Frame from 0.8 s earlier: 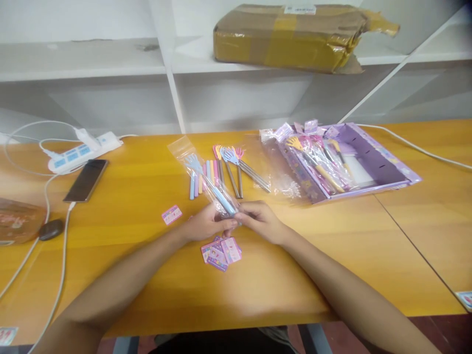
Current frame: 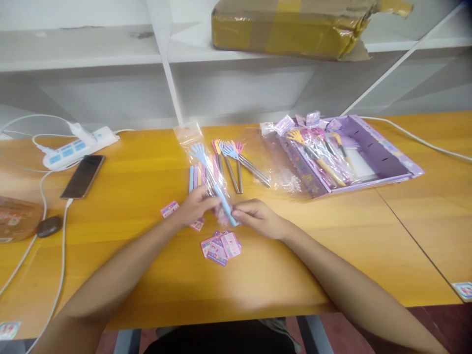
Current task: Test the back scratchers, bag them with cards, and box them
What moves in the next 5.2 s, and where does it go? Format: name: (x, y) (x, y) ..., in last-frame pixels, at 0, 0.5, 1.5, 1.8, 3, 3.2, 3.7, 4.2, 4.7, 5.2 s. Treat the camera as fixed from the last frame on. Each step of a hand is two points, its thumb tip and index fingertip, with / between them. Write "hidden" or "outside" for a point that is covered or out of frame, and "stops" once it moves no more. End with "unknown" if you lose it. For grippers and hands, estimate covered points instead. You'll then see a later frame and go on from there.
blue back scratcher in clear bag: (213, 181) (198, 210) (213, 242) (215, 249) (213, 252) (212, 251) (213, 250) (212, 252) (210, 258) (212, 261)
pink label card: (225, 218) (225, 218) (236, 208) (236, 197) (241, 185) (241, 185) (236, 188) (233, 195) (227, 196) (231, 200)
left hand: (224, 198)/(219, 197) (198, 172)/(196, 173) (225, 194)/(227, 194) (229, 206)/(235, 197) (231, 208)/(239, 195) (230, 208)/(240, 195) (230, 207)/(240, 193) (230, 194)/(237, 193) (232, 199)/(237, 195) (233, 202)/(241, 199)
right hand: (232, 217)/(232, 230) (225, 236)/(231, 236) (237, 210)/(233, 207) (242, 201)/(234, 197) (244, 192)/(240, 181) (245, 192)/(241, 183) (243, 194)/(238, 183) (239, 198)/(234, 190) (236, 203)/(229, 194) (235, 206)/(229, 196)

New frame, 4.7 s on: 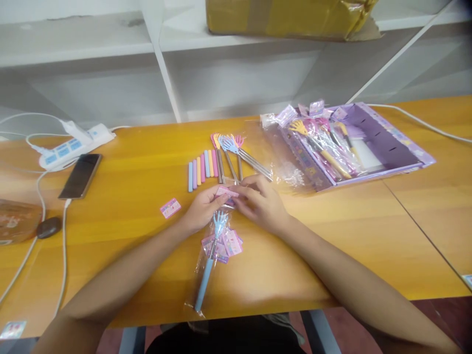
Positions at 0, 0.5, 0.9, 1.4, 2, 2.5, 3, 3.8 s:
blue back scratcher in clear bag: (211, 256) (213, 259) (219, 250) (213, 251) (207, 251) (206, 247) (207, 225) (337, 130)
pink label card: (226, 193) (230, 196) (234, 194) (229, 191) (227, 195) (222, 191) (191, 171) (325, 95)
left hand: (232, 195)/(238, 191) (233, 198)/(241, 195) (237, 203)/(243, 198) (232, 196)/(237, 205) (231, 194)/(232, 206) (219, 185)/(220, 198) (188, 172)/(199, 182) (195, 177)/(212, 175)
right hand: (236, 199)/(229, 190) (236, 202)/(229, 192) (247, 185)/(251, 172) (236, 201)/(232, 200) (236, 207)/(230, 207) (245, 207)/(241, 212) (205, 246)/(206, 232) (334, 142)/(335, 144)

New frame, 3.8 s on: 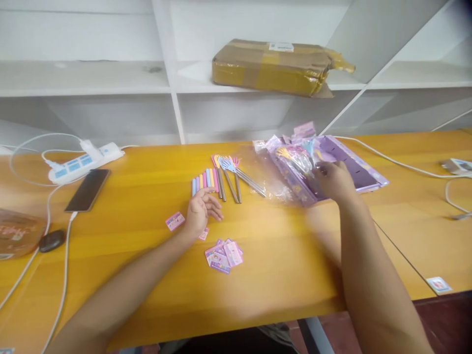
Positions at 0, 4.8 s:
telescopic back scratcher with blue claw: (245, 178) (279, 168)
left hand: (203, 192)/(216, 191) (197, 192)/(195, 188)
right hand: (315, 166)/(315, 168) (280, 178)/(270, 168)

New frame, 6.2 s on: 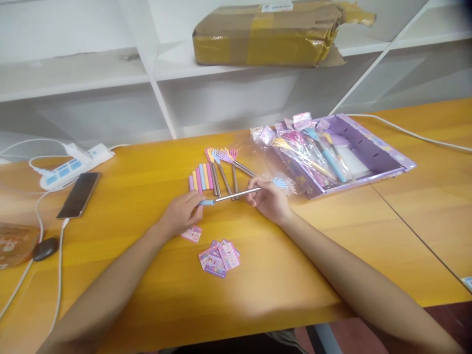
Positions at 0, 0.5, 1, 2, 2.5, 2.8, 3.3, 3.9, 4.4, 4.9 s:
telescopic back scratcher with blue claw: (249, 192) (250, 191) (250, 192) (243, 208) (237, 205) (238, 209) (236, 212) (233, 215) (254, 231) (265, 258)
light blue handle grip: (204, 204) (204, 199) (203, 200) (215, 216) (215, 212) (215, 217) (215, 218) hidden hidden (120, 268)
left hand: (199, 205)/(206, 204) (198, 202)/(211, 194) (198, 203)/(209, 197) (212, 219)/(225, 212) (211, 215)/(222, 208) (211, 220)/(222, 213) (211, 222)/(222, 217) (221, 220)/(217, 222) (154, 249)/(157, 249) (117, 271)/(112, 270)
right hand: (256, 182)/(251, 189) (253, 182)/(249, 189) (253, 184)/(245, 191) (245, 202)/(234, 212) (259, 184)/(238, 192) (258, 190)/(235, 200) (256, 195)/(233, 203) (247, 202)/(220, 200) (356, 202)/(333, 202) (409, 232)/(408, 238)

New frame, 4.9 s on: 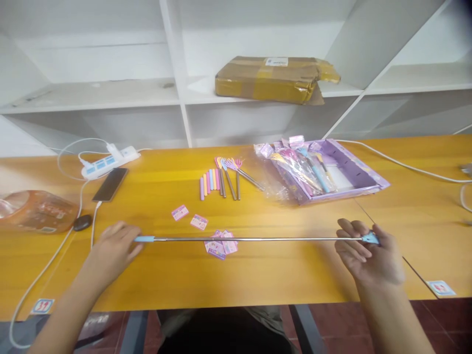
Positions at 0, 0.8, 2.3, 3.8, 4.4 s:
telescopic back scratcher with blue claw: (258, 239) (239, 250) (227, 257) (241, 248) (238, 243)
light blue handle grip: (144, 239) (147, 256) (196, 258) (128, 239) (185, 246)
left hand: (142, 240)/(138, 239) (155, 247)/(150, 253) (192, 244)/(197, 258) (108, 234)/(112, 236) (162, 240)/(165, 248)
right hand: (369, 228)/(370, 234) (320, 228)/(304, 239) (247, 240)/(229, 256) (372, 254)/(356, 250) (305, 235)/(297, 235)

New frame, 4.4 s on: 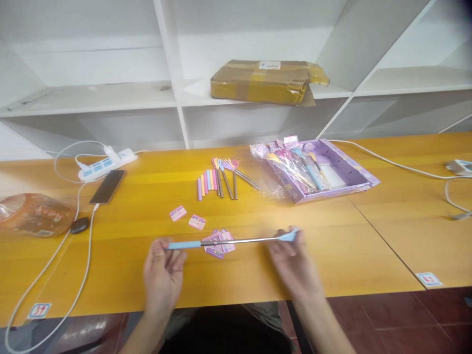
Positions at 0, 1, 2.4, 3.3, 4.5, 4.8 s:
telescopic back scratcher with blue claw: (236, 241) (227, 256) (223, 252) (224, 252) (230, 249) (244, 253)
light blue handle grip: (184, 245) (199, 256) (115, 254) (120, 253) (203, 246) (224, 259)
left hand: (161, 239)/(165, 247) (204, 252)/(206, 255) (102, 250)/(102, 256) (110, 246)/(115, 255) (199, 237)/(201, 247) (215, 255)/(220, 264)
right hand: (301, 231)/(294, 231) (256, 246)/(239, 244) (337, 242)/(333, 246) (333, 240)/(328, 248) (260, 242)/(249, 249) (271, 239)/(264, 242)

